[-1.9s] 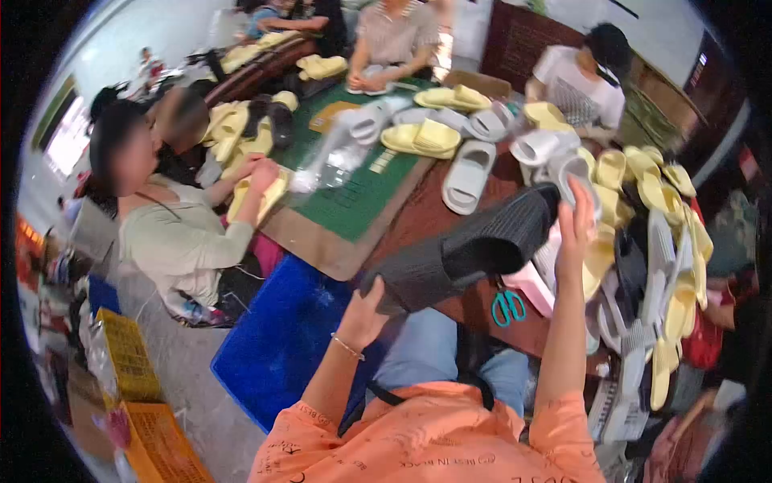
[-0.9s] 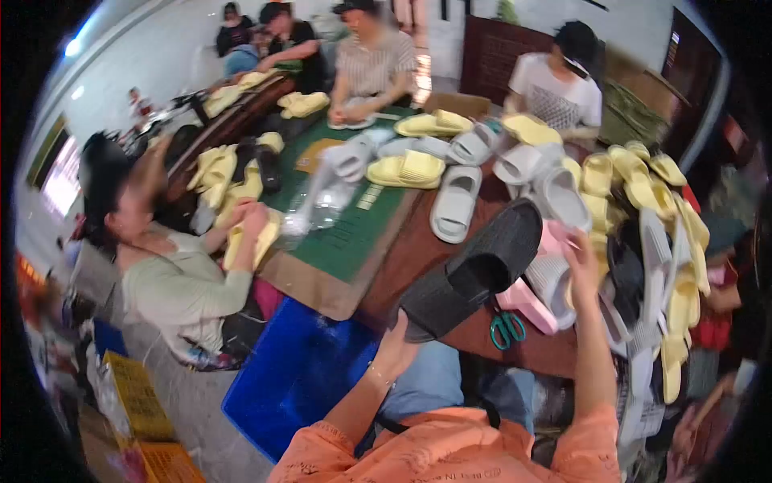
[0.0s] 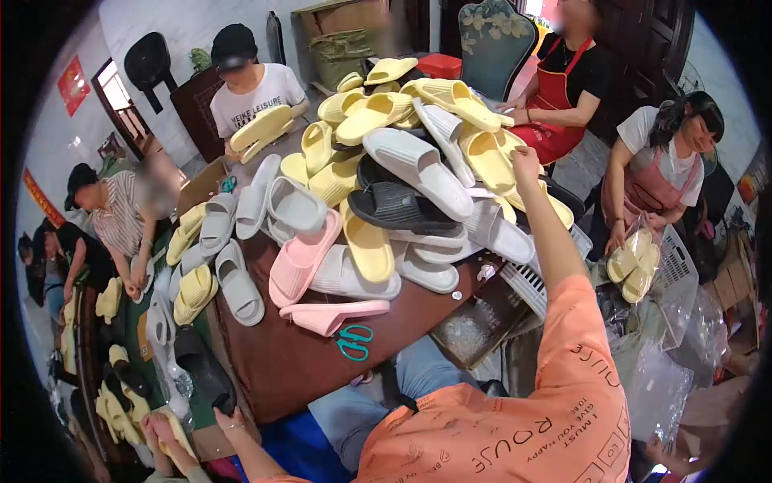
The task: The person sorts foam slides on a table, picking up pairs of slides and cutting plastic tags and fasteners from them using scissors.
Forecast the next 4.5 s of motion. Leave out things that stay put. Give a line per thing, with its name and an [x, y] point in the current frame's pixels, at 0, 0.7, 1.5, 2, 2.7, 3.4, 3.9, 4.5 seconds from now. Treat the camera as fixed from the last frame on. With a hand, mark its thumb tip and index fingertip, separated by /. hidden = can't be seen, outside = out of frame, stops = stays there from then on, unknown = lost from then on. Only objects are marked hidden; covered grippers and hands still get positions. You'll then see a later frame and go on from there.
yellow foam slide: hidden hidden [279, 153] [247, 388] [265, 400] [300, 391] [289, 394] [287, 385]
yellow foam slide: [462, 105] [460, 103] [294, 62] [232, 364] [259, 380] [312, 372] stops
left hand: [212, 403]/[220, 401] [268, 423]/[271, 419] [287, 338]/[244, 334] [271, 407]/[255, 400] [276, 412]/[277, 406] [301, 405]/[302, 402] [304, 413]/[286, 408] [327, 391]/[297, 386]
right hand: [512, 151]/[517, 147] [486, 123]/[486, 126] [389, 126]/[377, 123] [308, 383]/[296, 373] [315, 397]/[312, 383] [347, 398]/[352, 398] [354, 387]/[363, 386] [352, 396]/[338, 384]

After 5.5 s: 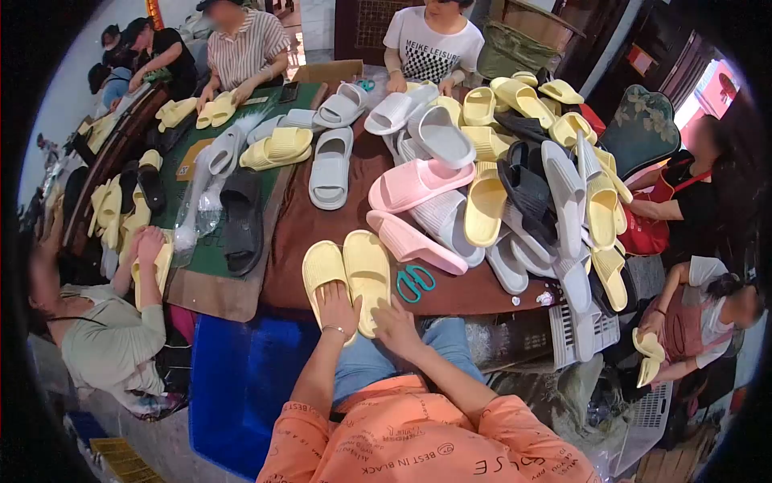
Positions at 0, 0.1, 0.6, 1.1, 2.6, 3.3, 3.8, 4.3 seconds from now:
right hand: [379, 329]/[375, 312] [377, 315]/[385, 312] [611, 475]/[581, 455] outside/[579, 461] [321, 377]/[328, 366] [376, 322]/[376, 318] stops

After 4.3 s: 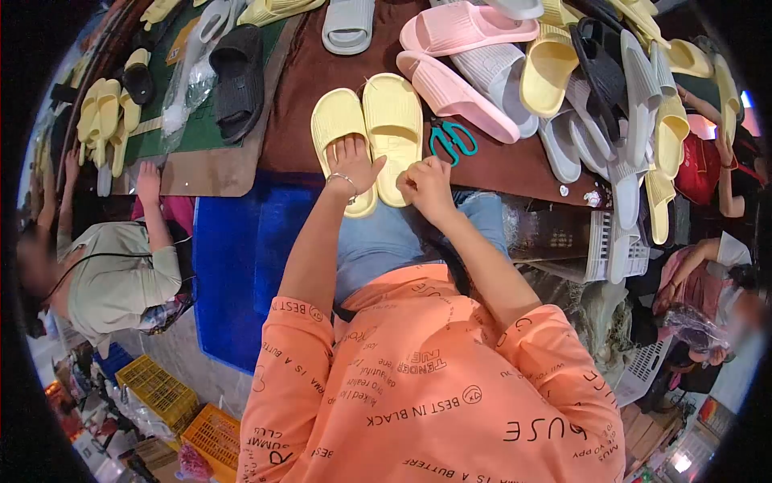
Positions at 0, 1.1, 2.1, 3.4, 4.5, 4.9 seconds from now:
left hand: [383, 159]/[354, 137] [387, 162]/[359, 140] [386, 164]/[360, 139] [377, 162]/[349, 142] [384, 162]/[359, 143] [343, 184]/[315, 163]
right hand: [403, 186]/[404, 186] [402, 188]/[403, 187] [400, 195]/[402, 191] [532, 185]/[529, 187] [457, 159]/[461, 152] [402, 127]/[393, 101]

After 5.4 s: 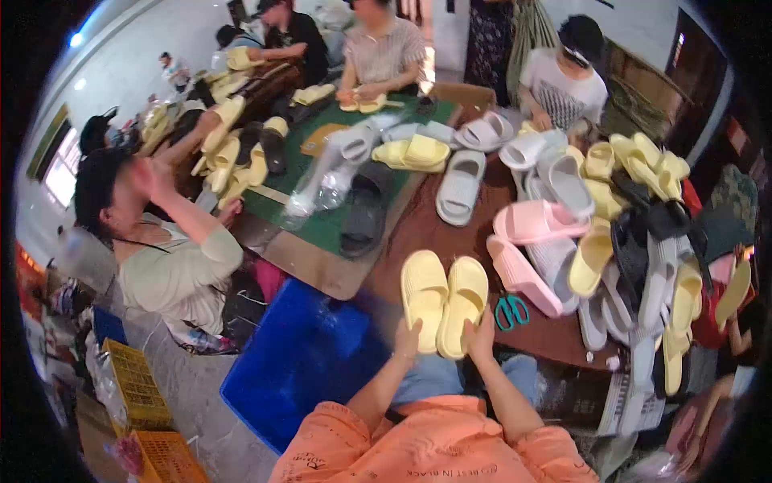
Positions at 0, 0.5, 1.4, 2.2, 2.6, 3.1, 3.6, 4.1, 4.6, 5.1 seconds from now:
yellow foam slide: [423, 301] [515, 307] [399, 302] [430, 287] [424, 222] [395, 205] [360, 204] stops
yellow foam slide: [463, 305] [470, 279] [455, 298] [414, 281] [409, 213] [380, 195] [391, 212] stops
black foam slide: [661, 221] [661, 221] [661, 221] [661, 221] [661, 221] [661, 221] [661, 221] [661, 221] [660, 219] [691, 215]
black foam slide: hidden hidden hidden hidden hidden hidden [701, 250] [701, 250] [701, 250] [705, 205]
left hand: [419, 322]/[415, 317] [473, 357]/[482, 326] [412, 344]/[410, 325] [420, 319]/[420, 312] [404, 243]/[406, 239] [375, 222]/[374, 222] [352, 224]/[355, 227] [350, 236]/[333, 239] [415, 333]/[414, 328] [439, 334]/[439, 331]
right hand: [468, 324]/[487, 303] [473, 314]/[454, 312] [466, 313]/[476, 301] [440, 316]/[448, 301] [457, 303]/[456, 296] [450, 308]/[453, 297] [448, 309]/[450, 297] [483, 300]/[481, 294] [666, 224]/[674, 235] [697, 230]/[690, 235]

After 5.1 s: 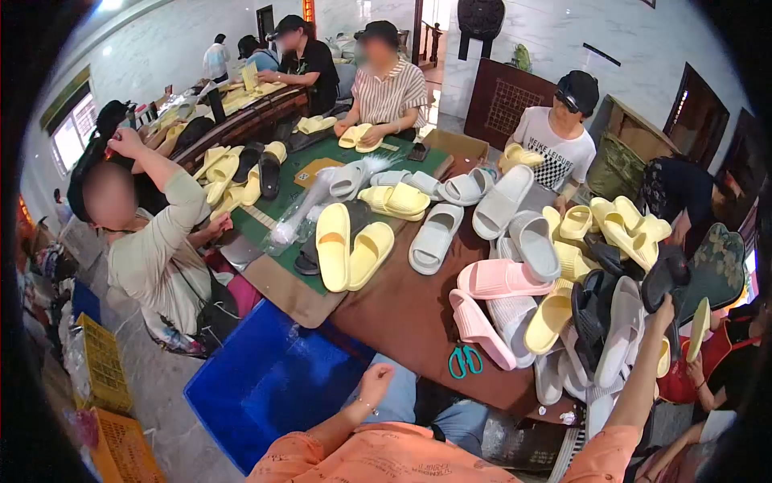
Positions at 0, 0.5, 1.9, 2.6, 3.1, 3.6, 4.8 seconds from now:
black foam slide: [663, 278] [658, 234] [372, 323] [379, 328] stops
black foam slide: [678, 268] [601, 290] [421, 338] [421, 344] stops
left hand: [392, 372]/[392, 370] [437, 369]/[434, 344] [403, 387]/[416, 387] [371, 364]/[368, 359] [372, 373]/[369, 367] [382, 374]/[365, 347] [408, 341]/[393, 322]
right hand: [667, 292]/[661, 296] [649, 285]/[656, 269] [377, 341]/[386, 341] [414, 379]/[439, 362] [420, 379]/[438, 359] [420, 381]/[439, 361] [415, 383]/[418, 378]

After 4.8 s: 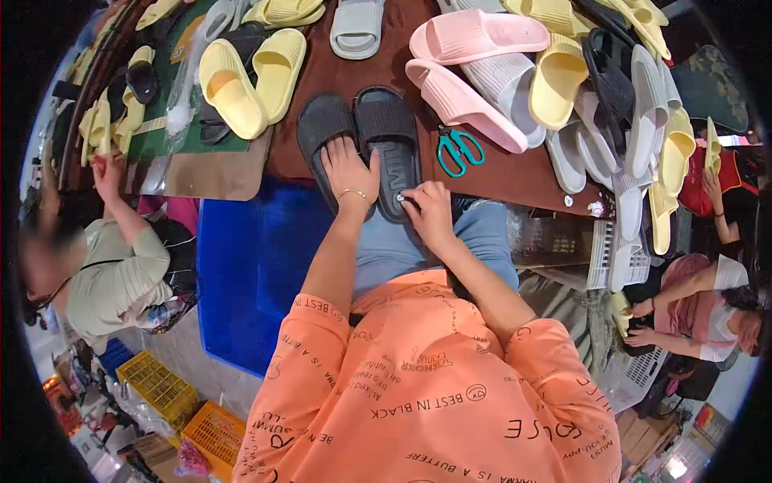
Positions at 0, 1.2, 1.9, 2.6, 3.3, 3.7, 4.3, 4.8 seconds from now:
black foam slide: [334, 151] [334, 151] [334, 151] [334, 151] [334, 151] [334, 151] [331, 152] [273, 199]
black foam slide: [390, 152] [390, 152] [390, 152] [390, 152] [390, 152] [390, 152] [386, 152] [340, 153]
right hand: [406, 204]/[407, 196] [404, 202]/[408, 198] [404, 204]/[404, 198] [404, 199]/[404, 195] [404, 200]/[406, 194] [404, 198]/[404, 195] [427, 189]/[431, 174] [365, 232]/[387, 167]

